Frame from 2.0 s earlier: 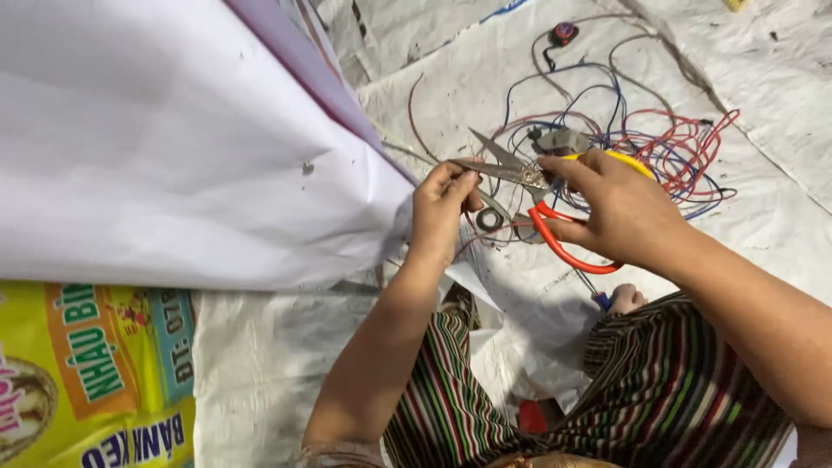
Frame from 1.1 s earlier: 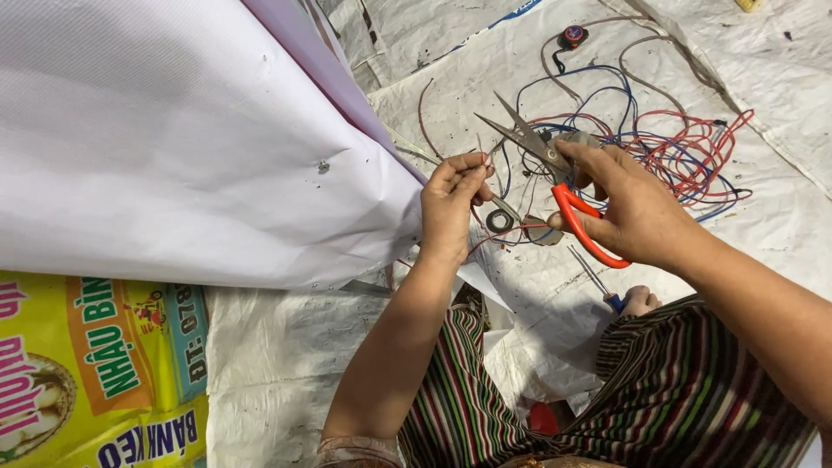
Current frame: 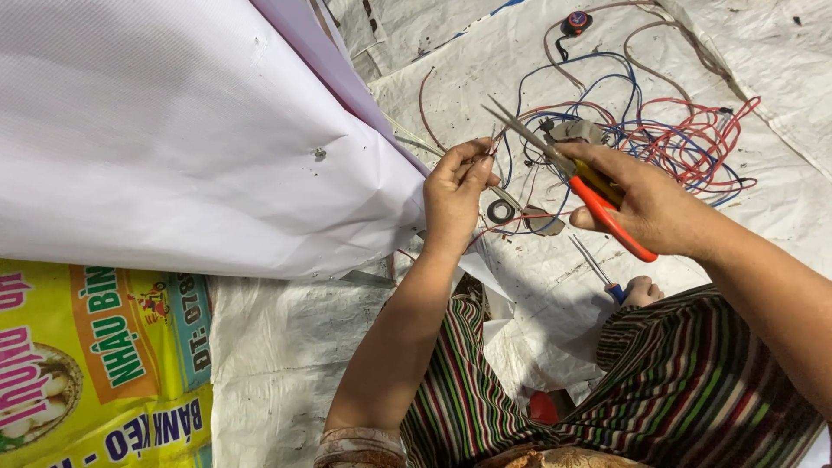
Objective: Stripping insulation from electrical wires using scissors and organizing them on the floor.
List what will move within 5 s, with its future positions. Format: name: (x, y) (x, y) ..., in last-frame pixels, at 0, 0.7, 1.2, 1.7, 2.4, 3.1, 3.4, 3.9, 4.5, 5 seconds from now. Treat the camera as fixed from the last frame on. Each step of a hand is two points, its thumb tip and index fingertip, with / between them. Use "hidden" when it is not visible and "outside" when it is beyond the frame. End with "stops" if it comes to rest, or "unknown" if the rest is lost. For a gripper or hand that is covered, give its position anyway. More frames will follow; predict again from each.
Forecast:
scissors with red and yellow handles: (567, 169) (550, 181) (551, 178) (550, 176) (556, 166) (550, 172) (550, 172) (553, 172) (556, 168) (604, 124)
thin red wire: (494, 144) (487, 155) (500, 159) (498, 158) (489, 149) (493, 160) (496, 161) (498, 158) (501, 156) (523, 176)
left hand: (488, 166)/(488, 146) (481, 166)/(483, 151) (502, 176)/(500, 153) (501, 171)/(492, 171) (486, 169)/(487, 157) (491, 172)/(493, 154) (492, 173)/(491, 159) (497, 171)/(493, 153) (496, 168)/(488, 169) (519, 186)/(520, 174)
right hand: (572, 226)/(558, 154) (551, 245)/(554, 161) (557, 220)/(559, 148) (544, 224)/(557, 146) (548, 227)/(559, 132) (545, 225)/(555, 138) (542, 232)/(556, 137) (538, 227)/(556, 136) (541, 228)/(559, 136) (574, 167)/(590, 97)

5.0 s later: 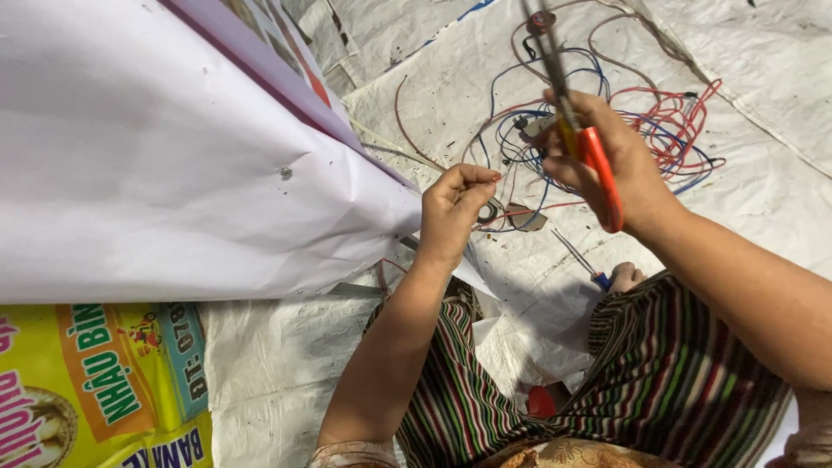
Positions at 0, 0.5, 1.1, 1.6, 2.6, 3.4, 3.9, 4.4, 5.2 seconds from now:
scissors with red and yellow handles: (569, 120) (516, 160) (543, 129) (594, 85) (540, 155) (529, 153) (516, 178) (521, 180) (515, 163)
thin red wire: (498, 177) (508, 193) (520, 186) (507, 185) (507, 184) (481, 167) (471, 166) (474, 166) (494, 176)
left hand: (495, 187)/(495, 175) (509, 197)/(509, 186) (508, 196)/(514, 186) (496, 198)/(501, 187) (498, 184)/(500, 186) (470, 170)/(471, 166) (463, 169)/(462, 170) (469, 169)/(468, 168) (487, 177)/(484, 185)
right hand: (545, 164)/(553, 95) (508, 187)/(510, 120) (534, 182)/(541, 107) (558, 130)/(575, 93) (528, 185)/(531, 121) (519, 191)/(516, 132) (513, 245)/(509, 153) (519, 221)/(515, 159) (498, 198)/(507, 129)

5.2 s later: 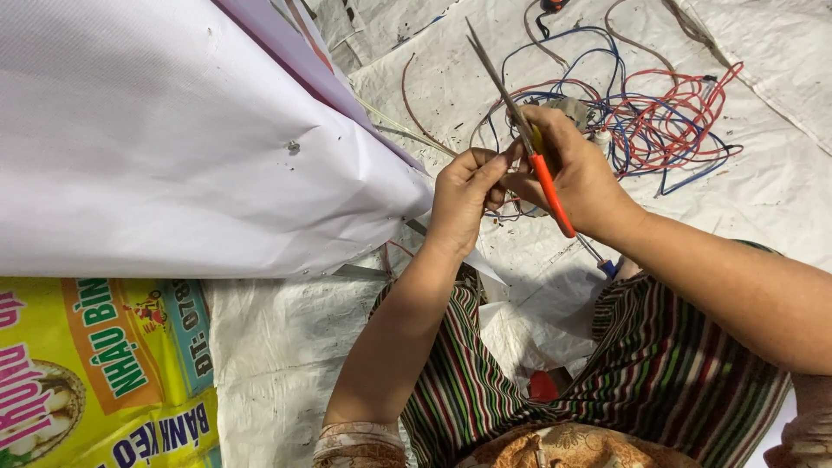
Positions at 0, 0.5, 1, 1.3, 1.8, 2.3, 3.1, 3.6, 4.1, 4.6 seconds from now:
scissors with red and yellow handles: (530, 146) (592, 101) (528, 134) (533, 128) (546, 119) (570, 111) (517, 159) (512, 158) (513, 157) (520, 149)
thin red wire: (507, 159) (525, 163) (500, 163) (510, 164) (518, 164) (472, 137) (460, 134) stops
left hand: (500, 160)/(497, 168) (521, 171)/(521, 172) (495, 156)/(493, 156) (504, 158)/(502, 163) (508, 170)/(509, 167) (466, 149)/(468, 139) (456, 144)/(458, 129) (455, 147)/(448, 148) (457, 146)/(451, 149) (448, 155)/(449, 136)
right hand: (511, 181)/(523, 109) (555, 138)/(560, 79) (510, 182)/(521, 119) (520, 174)/(527, 114) (534, 164)/(538, 99) (542, 167)/(565, 90) (527, 201)/(516, 135) (520, 197)/(512, 134) (522, 198)/(517, 133) (531, 184)/(519, 119)

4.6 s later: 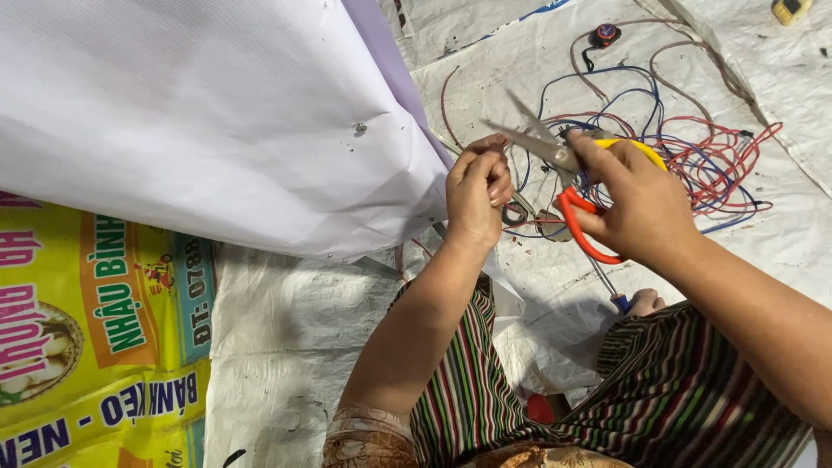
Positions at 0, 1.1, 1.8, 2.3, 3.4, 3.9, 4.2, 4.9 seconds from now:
scissors with red and yellow handles: (568, 164) (622, 124) (618, 128) (610, 137) (572, 169) (572, 170) (577, 170) (608, 134)
thin red wire: (504, 143) (553, 167) (563, 169) (557, 167) (519, 154) (519, 152) (519, 147) (562, 165)
left hand: (494, 158)/(497, 140) (537, 175)/(548, 165) (550, 181)/(555, 176) (550, 168)/(550, 168) (514, 156)/(513, 145) (514, 158)/(514, 146) (512, 154)/(512, 146) (556, 176)/(559, 163)
right hand: (572, 200)/(574, 134) (591, 165)/(595, 109) (585, 169)/(591, 116) (574, 176)/(589, 121) (555, 234)/(568, 137) (558, 220)/(569, 147) (563, 214)/(580, 146) (581, 177)/(584, 115)

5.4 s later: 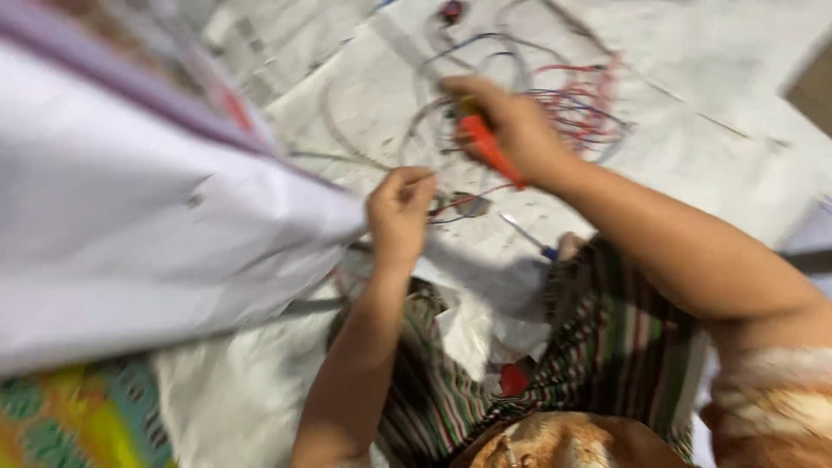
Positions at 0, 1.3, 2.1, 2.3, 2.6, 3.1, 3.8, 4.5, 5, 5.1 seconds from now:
scissors with red and yellow handles: (463, 109) (513, 173) (477, 220) (476, 196) (484, 173) (454, 183) (480, 137) (479, 139) (433, 174) (420, 173)
thin red wire: (434, 174) (360, 279) (418, 232) stops
white electrical cable: hidden (405, 158) (405, 158) (405, 158) (405, 158) (437, 181) (447, 143) (426, 165) (382, 146) (376, 146)
left hand: (432, 185)/(429, 175) (362, 262)/(357, 261) (402, 283)/(387, 304) (404, 303)/(391, 298) (433, 399)/(437, 369) (463, 388)/(460, 339) (465, 347)/(460, 305) (420, 164)/(424, 168) (379, 156)/(381, 139) (376, 155)/(381, 143)
right hand: (464, 145)/(445, 89) (530, 189)/(500, 164) (481, 230)/(484, 215) (473, 210)/(482, 194) (476, 183)/(483, 173) (453, 192)/(456, 175) (465, 150)/(475, 126) (458, 158)/(461, 128) (417, 210)/(424, 143) (415, 213)/(421, 144)

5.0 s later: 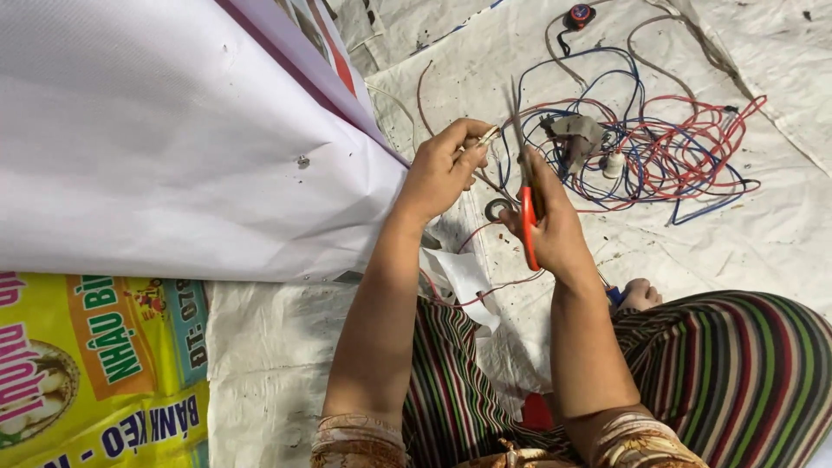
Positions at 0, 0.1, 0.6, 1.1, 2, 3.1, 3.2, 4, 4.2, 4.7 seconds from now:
scissors with red and yellow handles: (526, 182) (513, 177) (551, 176) (578, 162) (533, 168) (529, 137) (529, 137) (525, 137) (527, 137) (567, 96)
white electrical cable: (486, 138) (481, 136) (489, 144) (519, 184) (485, 135) (470, 125) (471, 127) (469, 127) (469, 127) (488, 130)
left hand: (480, 148)/(488, 131) (477, 145)/(486, 134) (480, 154)/(491, 140) (503, 189)/(512, 178) (481, 144)/(492, 133) (458, 149)/(472, 118) (463, 148)/(473, 121) (457, 143)/(467, 122) (457, 140)/(469, 123) (476, 143)/(488, 129)
right hand: (496, 213)/(528, 147) (492, 216)/(525, 147) (517, 196)/(538, 159) (541, 180)/(568, 145) (518, 189)/(542, 136) (538, 171)/(515, 114) (546, 168)/(517, 116) (545, 165)/(520, 112) (543, 164)/(522, 112) (560, 136)/(556, 69)

